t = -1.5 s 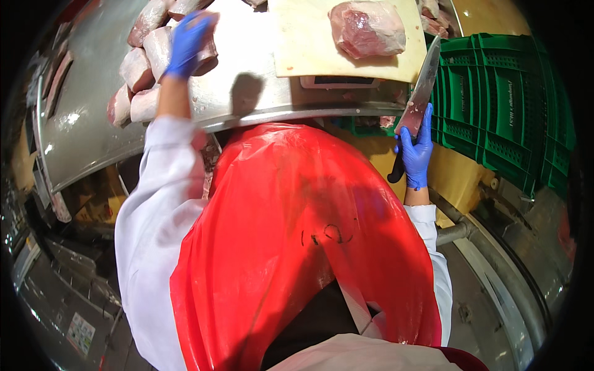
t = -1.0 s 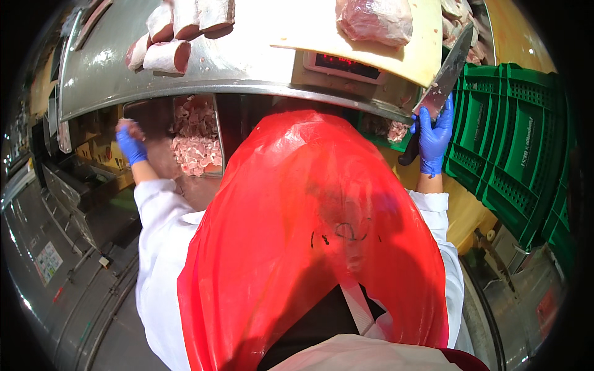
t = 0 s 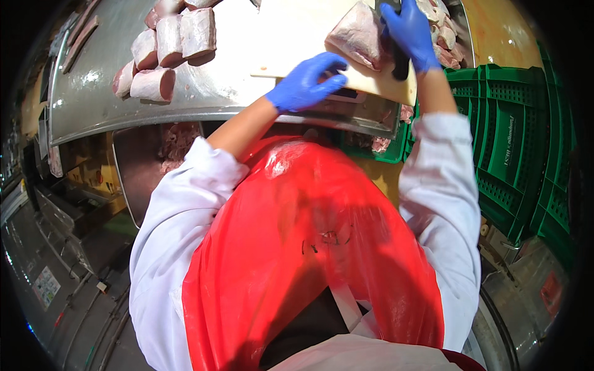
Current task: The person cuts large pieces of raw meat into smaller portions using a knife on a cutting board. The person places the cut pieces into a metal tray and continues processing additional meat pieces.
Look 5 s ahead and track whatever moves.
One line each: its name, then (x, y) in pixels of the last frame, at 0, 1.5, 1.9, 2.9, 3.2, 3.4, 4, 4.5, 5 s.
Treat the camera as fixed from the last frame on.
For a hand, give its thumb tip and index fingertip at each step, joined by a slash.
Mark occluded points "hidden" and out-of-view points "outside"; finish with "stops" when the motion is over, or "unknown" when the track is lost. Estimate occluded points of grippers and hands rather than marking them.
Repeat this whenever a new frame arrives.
large knife with black handle: (394, 23) (366, 102) (397, 53) (398, 136) (360, 33) (346, 68) (357, 20) (352, 53) (342, 60)
rounded chunk of raw pork: (358, 35) (370, 38) (371, 37) (371, 38) (379, 39) (365, 35) (390, 36) (356, 26) (370, 45)
thin pink meat trimming: hidden (321, 43) (349, 77) stops
left hand: (342, 79)/(342, 65) (307, 41)/(295, 36) (373, 15)/(376, 19) (354, 43)/(338, 34) (346, 40)/(339, 41) (333, 33)/(328, 35) (345, 31)/(343, 30) (342, 15)/(337, 2) (333, 23)/(330, 23)
right hand: (382, 6)/outside (384, 154)/(382, 112) (383, 50)/(423, 45) (390, 171)/(409, 138) (355, 74)/(374, 36) (343, 120)/(355, 73) (349, 20)/(374, 9) (344, 62)/(374, 31) (340, 99)/(355, 59)

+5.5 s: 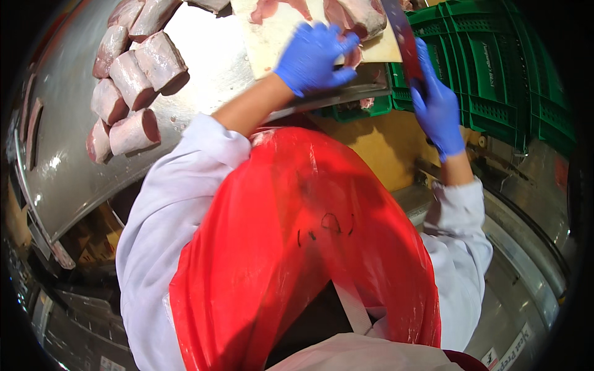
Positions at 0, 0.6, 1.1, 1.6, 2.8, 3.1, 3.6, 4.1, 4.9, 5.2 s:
large knife with black handle: (411, 60) (368, 61) (407, 104) (407, 87) (435, 99) (428, 97) (407, 53) (363, 15) (382, 74) (303, 13)
rounded chunk of raw pork: (357, 14) (357, 14) (357, 14) (357, 14) (333, 9) (329, 9) (328, 17) (329, 16) (339, 21) (339, 21)
thin pink meat trimming: (353, 56) (332, 43) (197, 121) (136, 183) hidden hidden hidden hidden hidden hidden
long pink meat trimming: (278, 6) hidden hidden (127, 178) hidden hidden hidden hidden hidden hidden
small strip of fat: hidden hidden hidden hidden hidden hidden hidden (305, 42) (294, 48) (298, 48)
left hand: (339, 54)/(340, 36) (326, 55)/(324, 48) outside (133, 177)/(124, 176) (359, 11)/outside (341, 20)/(352, 10) (280, 36)/(258, 28) (310, 45)/(303, 46) (287, 50)/(281, 51) (292, 48)/(284, 50)
right hand: (412, 83)/(412, 44) (394, 97)/(375, 63) (413, 133)/(419, 99) (405, 110)/(419, 80) (427, 110)/(439, 94) (422, 109)/(433, 94) (400, 71)/(407, 54) (359, 31)/(368, 6) (410, 107)/(398, 75) (325, 54)/(316, 15)

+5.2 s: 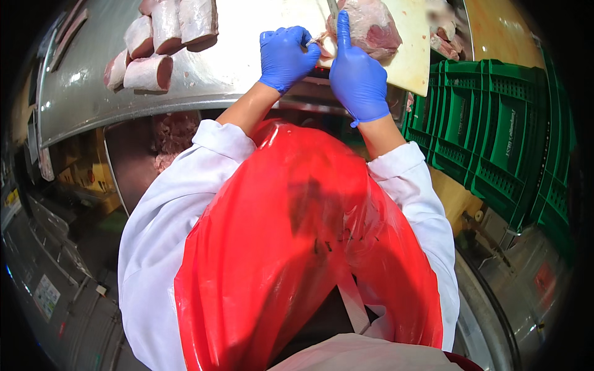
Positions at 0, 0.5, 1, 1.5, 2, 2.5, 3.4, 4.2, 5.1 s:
large knife with black handle: (335, 14) (360, 98) (418, 158) (422, 173) (427, 145) (371, 45) (414, 59) (398, 110) (359, 49)
rounded chunk of raw pork: (368, 30) (368, 30) (368, 30) (371, 41) (347, 8) (332, 31) (371, 33) (376, 40) (373, 39)
left hand: (315, 45)/(307, 44) (304, 34)/(301, 26) (373, 68)/(381, 62) (359, 39)/(411, 22) outside (329, 12)/outside (302, 0)/outside (348, 48)/(357, 31) outside
right hand: (342, 59)/(346, 19) (374, 155)/(370, 105) (402, 181)/(434, 161) (407, 186)/(434, 174) (415, 161)/(440, 143) (359, 51)/(372, 35) (411, 51)/(430, 31) (385, 125)/(416, 103) (362, 48)/(401, 30)

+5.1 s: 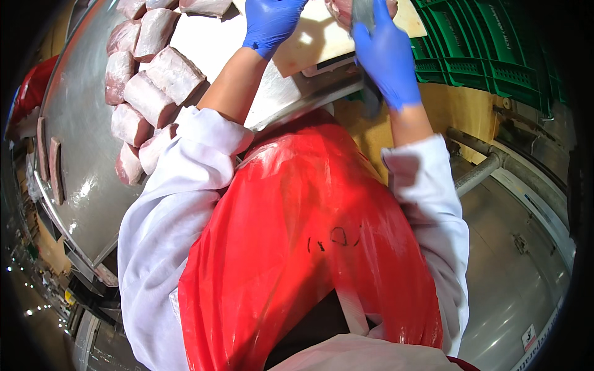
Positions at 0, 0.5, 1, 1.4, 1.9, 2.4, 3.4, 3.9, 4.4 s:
large knife with black handle: (364, 28) (380, 124) (474, 111) (478, 104) (476, 83) (463, 56) (432, 65) (436, 57) (453, 54)
rounded chunk of raw pork: (353, 11) (353, 11) (353, 11) outside outside outside hidden hidden hidden
fat-covered pork loin piece: (176, 75) (176, 75) (176, 75) (176, 75) (176, 75) (176, 75) (186, 61) (202, 65) hidden
fat-covered pork loin piece: (149, 99) (149, 99) (149, 99) (149, 99) (149, 99) (149, 99) (149, 99) (149, 89) outside
right hand: (367, 26)/outside (385, 154)/(397, 109) (462, 125)/(488, 107) (472, 116)/(486, 100) (473, 94)/(485, 79) (458, 72)/(474, 55) (422, 85)/(445, 61) (433, 77)/(449, 47) (451, 72)/(464, 45)

